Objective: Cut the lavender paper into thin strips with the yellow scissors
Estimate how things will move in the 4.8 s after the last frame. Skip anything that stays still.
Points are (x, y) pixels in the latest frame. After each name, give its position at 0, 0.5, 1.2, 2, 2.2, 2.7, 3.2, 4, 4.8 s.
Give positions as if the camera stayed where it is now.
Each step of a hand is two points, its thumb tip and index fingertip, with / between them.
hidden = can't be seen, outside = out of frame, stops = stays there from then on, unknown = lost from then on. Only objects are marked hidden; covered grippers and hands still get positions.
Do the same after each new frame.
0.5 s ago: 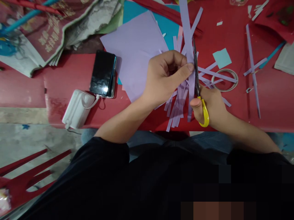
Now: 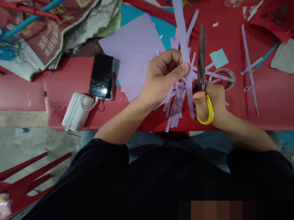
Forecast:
yellow-handled scissors: (203, 89) (199, 90) (195, 92) (195, 91) (194, 91) (192, 92) (192, 95) (195, 91) (193, 91)
lavender paper strip: (186, 56) (187, 55) (188, 63) (188, 59) (187, 59) (181, 66) (177, 63) (190, 80) (180, 97)
left hand: (191, 64)/(183, 73) (186, 69)/(181, 71) (197, 64)/(184, 76) (193, 65)/(183, 75) (192, 64)/(182, 75) (181, 55)/(176, 67) (173, 51)/(170, 63) (196, 66)/(183, 78) (187, 58)/(182, 70)

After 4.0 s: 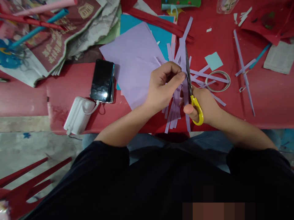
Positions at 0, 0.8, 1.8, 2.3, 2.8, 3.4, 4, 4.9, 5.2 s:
yellow-handled scissors: (191, 93) (190, 92) (227, 58) (225, 55) (228, 54) (235, 55) (229, 59) (211, 69) (212, 74)
lavender paper strip: (185, 82) (177, 99) hidden hidden hidden (224, 149) (190, 83) (184, 92) (185, 99)
left hand: (190, 69)/(179, 81) (182, 63)/(178, 73) unknown
right hand: (179, 108)/(179, 94) (172, 102)/(181, 97) (206, 60)/(207, 58) (211, 54)/(213, 54) (209, 55)/(214, 55) (213, 54)/(212, 61) (197, 67)/(205, 62) (185, 85)/(196, 70) (199, 82)/(194, 86)

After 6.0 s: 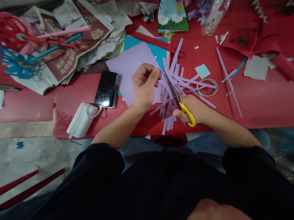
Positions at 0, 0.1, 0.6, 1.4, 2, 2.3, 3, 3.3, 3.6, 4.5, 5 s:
lavender paper strip: (171, 95) (172, 96) (177, 102) (172, 99) (174, 102) (175, 104) (169, 93) (170, 95) (173, 99) (173, 100) (176, 100)
left hand: (158, 66)/(157, 78) (161, 68)/(159, 79) (174, 81)/(168, 89) (162, 71)/(160, 81) (174, 81)/(167, 91) (175, 82)/(167, 91) (154, 63)/(151, 76) (158, 67)/(155, 76) (165, 71)/(161, 82) (168, 76)/(164, 86) (172, 82)/(168, 90)
right hand: (170, 116)/(173, 106) (170, 115)/(171, 103) (171, 110)/(173, 101) (168, 120)/(171, 100) (168, 115)/(173, 99) (169, 115)/(173, 100) (178, 117)/(179, 110) (175, 117)/(182, 109) (174, 115)/(177, 108) (171, 112)/(171, 102) (172, 112)/(171, 99)

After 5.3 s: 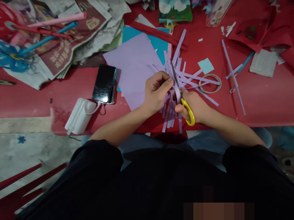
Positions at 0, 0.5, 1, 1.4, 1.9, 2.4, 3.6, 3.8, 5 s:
yellow-handled scissors: (181, 96) (181, 96) (181, 95) (181, 95) (186, 88) (187, 88) (192, 97) (193, 98) (205, 74)
lavender paper strip: (178, 95) (177, 95) (177, 95) (177, 95) (176, 95) (174, 94) (156, 106) (152, 109) (128, 53)
left hand: (175, 78)/(170, 87) (174, 78)/(168, 88) (173, 76)/(167, 87) (173, 76)/(168, 87) (166, 70)/(162, 82) (156, 64)/(153, 70) (149, 48)/(156, 79) (184, 87)/(176, 101) (125, 63)/(123, 43)
right hand: (173, 108)/(172, 97) (175, 105)/(172, 98) (171, 104)/(174, 100) (170, 102)/(174, 99) (171, 96)/(178, 97) (170, 97)/(177, 97) unknown

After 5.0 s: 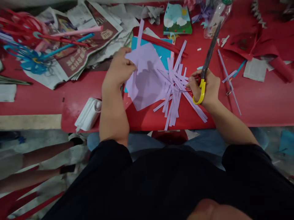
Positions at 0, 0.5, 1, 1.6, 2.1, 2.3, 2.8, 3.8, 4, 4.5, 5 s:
yellow-handled scissors: (203, 78) (201, 77) (196, 80) (192, 80) (194, 80) (193, 82) (205, 76) (202, 82) (198, 84) (191, 88) (182, 97)
lavender paper strip: (136, 60) (138, 68) stops
lavender paper strip: (169, 79) (169, 79) (169, 79) (167, 80) (166, 46) (176, 52) (199, 73) (184, 90) (188, 75) (172, 60) (159, 56)
left hand: (133, 68)/(132, 51) (152, 72)/(151, 65) (150, 76)/(151, 75) (151, 77)/(153, 76) (145, 56)/(138, 60) (154, 70)/(148, 68) (162, 82)/(155, 83) (179, 86)/(177, 88) (187, 85)/(183, 87) (180, 79)/(173, 89) (172, 67)/(167, 78)
right hand: (189, 77)/(191, 77) (188, 79)/(189, 77) (183, 81)/(186, 81) (181, 84)/(184, 82) (183, 83)/(186, 79) (183, 84)/(185, 81) (188, 81)/(189, 81) (183, 88)/(187, 88) (180, 89)/(186, 90) (182, 100)/(182, 98) (176, 114)/(176, 99)

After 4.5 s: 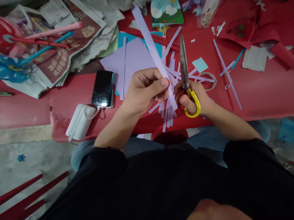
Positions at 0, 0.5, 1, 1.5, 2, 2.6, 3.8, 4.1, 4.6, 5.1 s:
yellow-handled scissors: (186, 86) (177, 96) (177, 96) (177, 96) (177, 96) (186, 84) (195, 82) (197, 79) (204, 68) (206, 63)
lavender paper strip: (155, 55) (140, 50) (141, 50) (142, 52) (143, 53) (143, 48) (168, 75) (159, 72) (146, 63) outside
left hand: (171, 78)/(165, 89) (162, 63)/(158, 76) (162, 70)/(161, 78) (160, 71)/(160, 79) (159, 71)/(159, 78) (159, 66)/(155, 76) (172, 99)/(179, 101) (171, 91)/(168, 95) (164, 72)/(157, 62) outside
right hand: (177, 100)/(177, 97) (172, 116)/(171, 98) (164, 114)/(172, 94) (163, 111)/(176, 94) (162, 111)/(177, 94) (171, 89)/(173, 88) (176, 94)/(179, 91) (180, 84)/(182, 85) (186, 68)/(187, 73) (190, 62)/(191, 68)

